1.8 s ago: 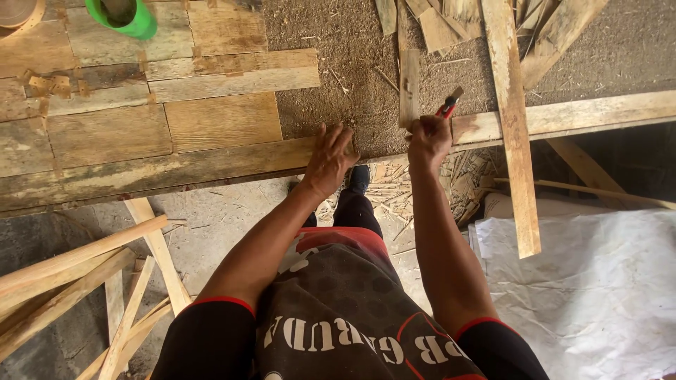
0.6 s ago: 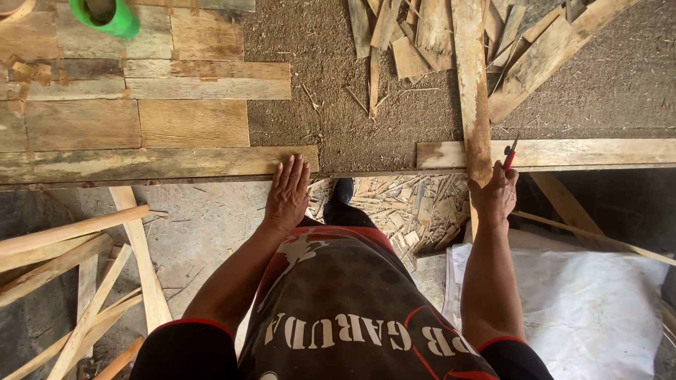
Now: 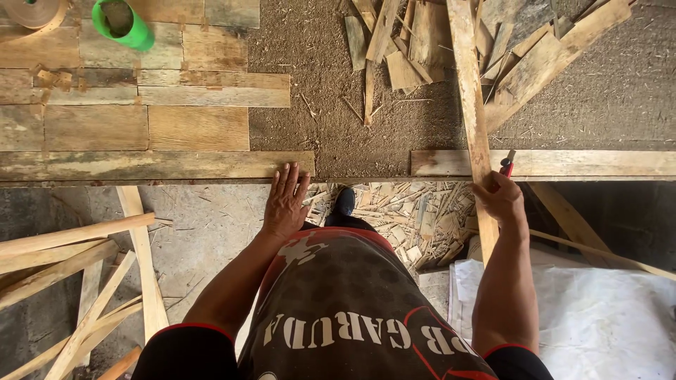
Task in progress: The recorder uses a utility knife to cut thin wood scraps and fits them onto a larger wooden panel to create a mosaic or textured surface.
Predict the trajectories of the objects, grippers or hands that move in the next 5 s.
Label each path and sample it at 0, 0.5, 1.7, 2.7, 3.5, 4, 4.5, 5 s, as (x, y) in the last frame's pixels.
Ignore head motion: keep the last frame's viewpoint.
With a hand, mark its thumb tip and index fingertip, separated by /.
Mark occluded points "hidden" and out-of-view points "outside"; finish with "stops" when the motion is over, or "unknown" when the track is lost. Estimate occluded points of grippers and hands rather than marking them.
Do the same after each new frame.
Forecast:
red utility knife: (507, 165) (503, 145) (489, 124) (486, 122) (487, 129) (486, 127) (483, 128) (476, 131)
long thin wood strip: (472, 111) (457, 164) (470, 152) (466, 151) (465, 155) (462, 153) stops
left hand: (312, 205)/(306, 170) (317, 194)/(307, 172) (319, 194)/(314, 169) stops
right hand: (472, 188)/(486, 193) (490, 194)/(498, 156) (496, 168)/(487, 135) (493, 168)/(484, 135) (491, 173)/(483, 142) (491, 171)/(484, 139) (490, 172)/(482, 145) (486, 168)/(479, 144)

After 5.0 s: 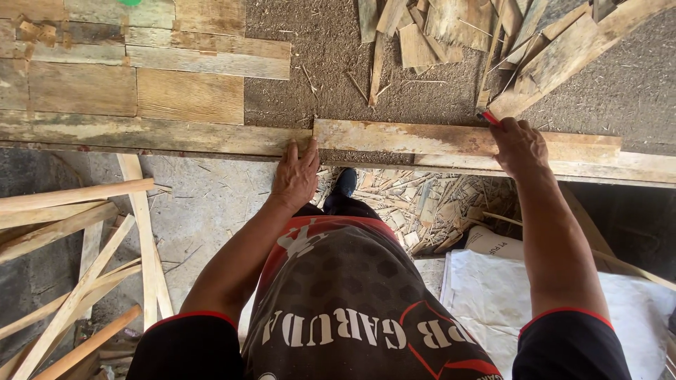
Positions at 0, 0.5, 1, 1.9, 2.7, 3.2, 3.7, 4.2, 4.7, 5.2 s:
red utility knife: (489, 117) (430, 124) (432, 126) (427, 121) (436, 119) (454, 122) (428, 163) (430, 166) (433, 156) (430, 143)
long thin wood strip: (467, 141) (467, 142) (465, 144) (462, 143) (473, 138) (481, 139) stops
left hand: (318, 177)/(314, 147) (315, 176)/(313, 146) (316, 179)/(312, 147) (334, 169)/(318, 143) (385, 178)/(394, 152) (392, 173)/(395, 156) (396, 184)/(418, 145) (391, 172)/(419, 147) (391, 163)/(417, 151) (394, 173)/(404, 158)
right hand: (495, 158)/(491, 132) (419, 160)/(425, 135) (418, 160)/(422, 136) (412, 150)/(420, 139) (418, 147)/(422, 133) (445, 146)/(440, 135) (431, 192)/(438, 169) (426, 197)/(439, 172) (433, 182)/(438, 158) (432, 175)/(438, 145)

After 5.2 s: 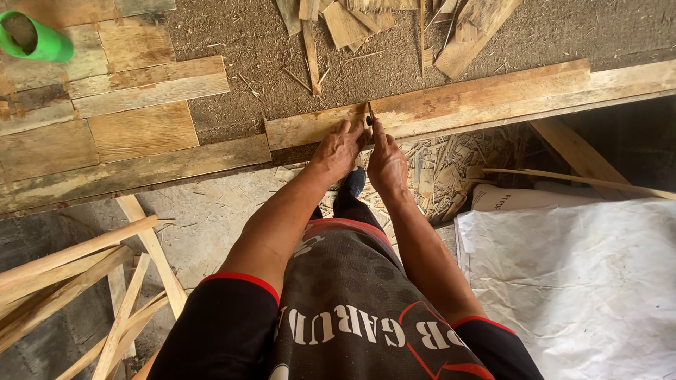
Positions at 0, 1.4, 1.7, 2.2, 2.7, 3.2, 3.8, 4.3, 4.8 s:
red utility knife: (371, 118) (369, 132) (371, 136) (372, 139) (372, 122) (370, 119) (367, 118) (369, 128) (370, 136)
left hand: (349, 156)/(357, 139) (339, 149)/(367, 130) (342, 158)/(365, 129) (342, 156)/(365, 129) (343, 153)/(365, 135) (336, 155)/(368, 133) (349, 152)/(367, 130) stops
right hand: (383, 149)/(379, 118) (386, 152)/(374, 129) (385, 155)/(375, 134) (386, 156)/(377, 141) (383, 150)/(378, 123) (384, 150)/(377, 121) (386, 144)/(375, 116) (386, 149)/(376, 127) (384, 158)/(374, 136)

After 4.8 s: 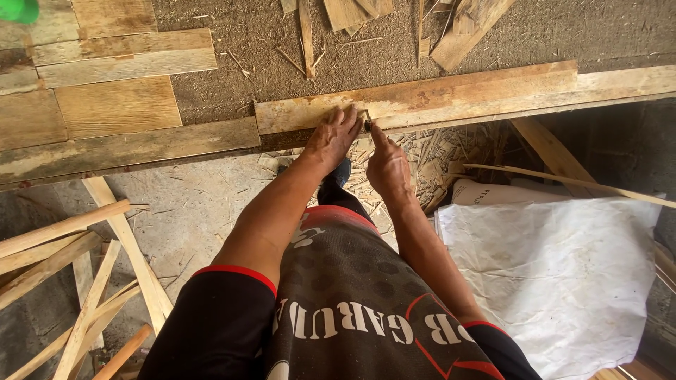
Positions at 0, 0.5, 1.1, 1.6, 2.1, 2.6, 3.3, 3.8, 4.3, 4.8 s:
red utility knife: (368, 123) (368, 129) (376, 130) (369, 107) (366, 103) (368, 116) (371, 135) (370, 108) stops
left hand: (340, 139)/(362, 114) (340, 135)/(362, 116) (344, 145)/(364, 118) (339, 134)/(366, 120) (347, 141)/(364, 116) (346, 137)/(362, 116) (340, 140)/(363, 115) (337, 149)/(362, 116) (334, 150)/(354, 123) (345, 157)/(362, 118)
right hand: (381, 147)/(372, 124) (382, 152)/(374, 131) (384, 151)/(382, 131) (378, 131)/(377, 107) (381, 127)/(373, 105) (387, 137)/(374, 117) (385, 153)/(378, 136) (378, 130)/(375, 106) (383, 133)/(376, 107) (384, 132)/(375, 111)

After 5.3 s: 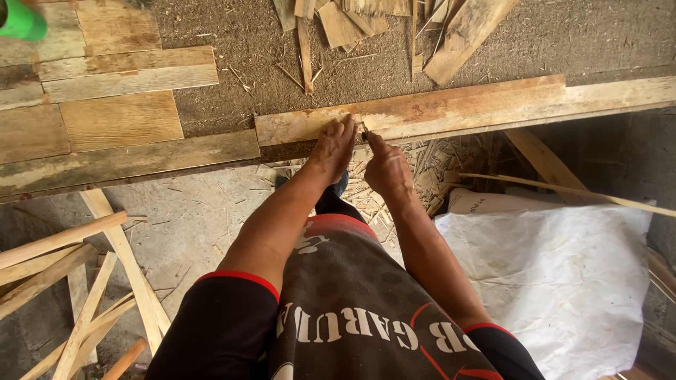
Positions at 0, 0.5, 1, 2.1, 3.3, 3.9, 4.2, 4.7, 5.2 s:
red utility knife: (365, 134) (366, 145) (364, 116) (361, 117) (362, 112) (364, 125) (364, 139) (393, 138) (471, 102)
left hand: (336, 148)/(353, 119) (334, 158)/(354, 122) (334, 167)/(340, 143) (332, 164)/(349, 133) (341, 153)/(351, 123) (339, 151)/(349, 125) (340, 150)/(351, 123) (328, 158)/(351, 123) (332, 162)/(355, 126)
right hand: (381, 156)/(368, 131) (381, 169)/(373, 149) (374, 137)/(370, 116) (372, 142)/(367, 116) (376, 132)/(367, 113) (377, 144)/(363, 125) (378, 161)/(360, 134) (391, 155)/(390, 156) (454, 108)/(459, 108)

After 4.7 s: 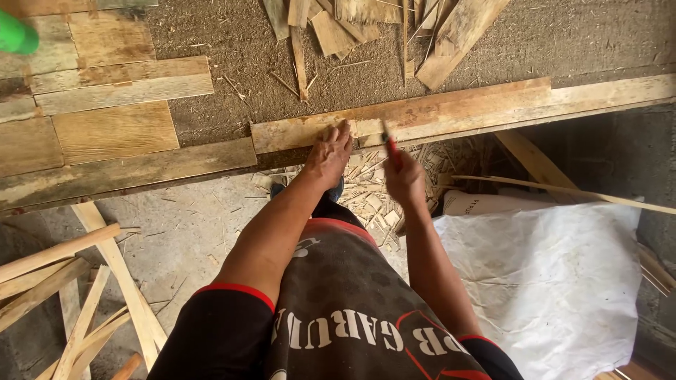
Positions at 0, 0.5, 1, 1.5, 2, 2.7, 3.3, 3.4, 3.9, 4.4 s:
red utility knife: (391, 145) (466, 109) (472, 104) (468, 119) (471, 138) (502, 47) (421, 74) (424, 82) stops
long thin wood strip: (402, 115) (406, 115) (490, 100) (491, 120) (483, 139) (505, 52) (493, 34) stops
left hand: (328, 166)/(351, 131) (332, 169)/(355, 135) (344, 163)/(363, 138) (354, 179)/(363, 143) (344, 183)/(364, 142) (345, 186)/(361, 146) (343, 171)/(364, 136) (348, 171)/(361, 134) (268, 141)/(271, 124) (252, 148)/(255, 131)
right hand: (391, 162)/(390, 164) (451, 115)/(455, 115) (455, 115)/(457, 111) (460, 129)/(465, 121) (457, 142)/(465, 139) (486, 57)/(492, 52) (413, 86)/(414, 61) (391, 99)/(387, 91) (354, 132)/(354, 112) (354, 135)/(348, 119)

